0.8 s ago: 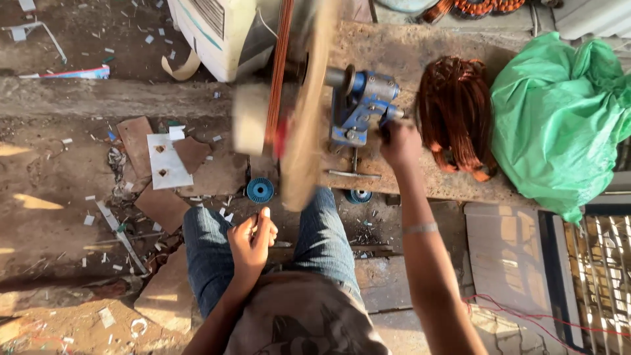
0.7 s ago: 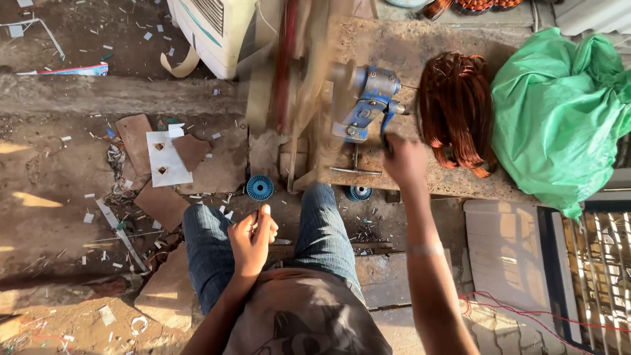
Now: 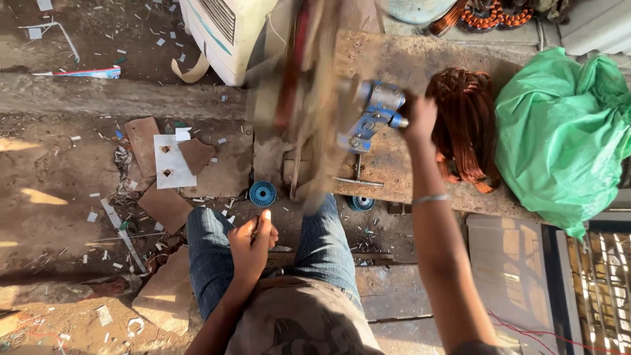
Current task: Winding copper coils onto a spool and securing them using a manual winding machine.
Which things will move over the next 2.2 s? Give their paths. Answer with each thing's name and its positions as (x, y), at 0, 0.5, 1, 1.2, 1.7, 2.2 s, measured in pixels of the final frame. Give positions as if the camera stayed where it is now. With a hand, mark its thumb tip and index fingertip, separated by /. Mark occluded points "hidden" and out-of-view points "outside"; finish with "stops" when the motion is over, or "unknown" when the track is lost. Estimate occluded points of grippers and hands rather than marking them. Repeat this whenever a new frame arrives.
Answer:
blue winding machine crank handle: (404, 110) (419, 121) (393, 124) (396, 139) (409, 99) (410, 134)
right hand: (405, 103)/(397, 96) (449, 117)/(461, 94) (394, 135)/(390, 125) (407, 165)/(403, 153) (422, 75)/(416, 61) (432, 149)/(431, 137)

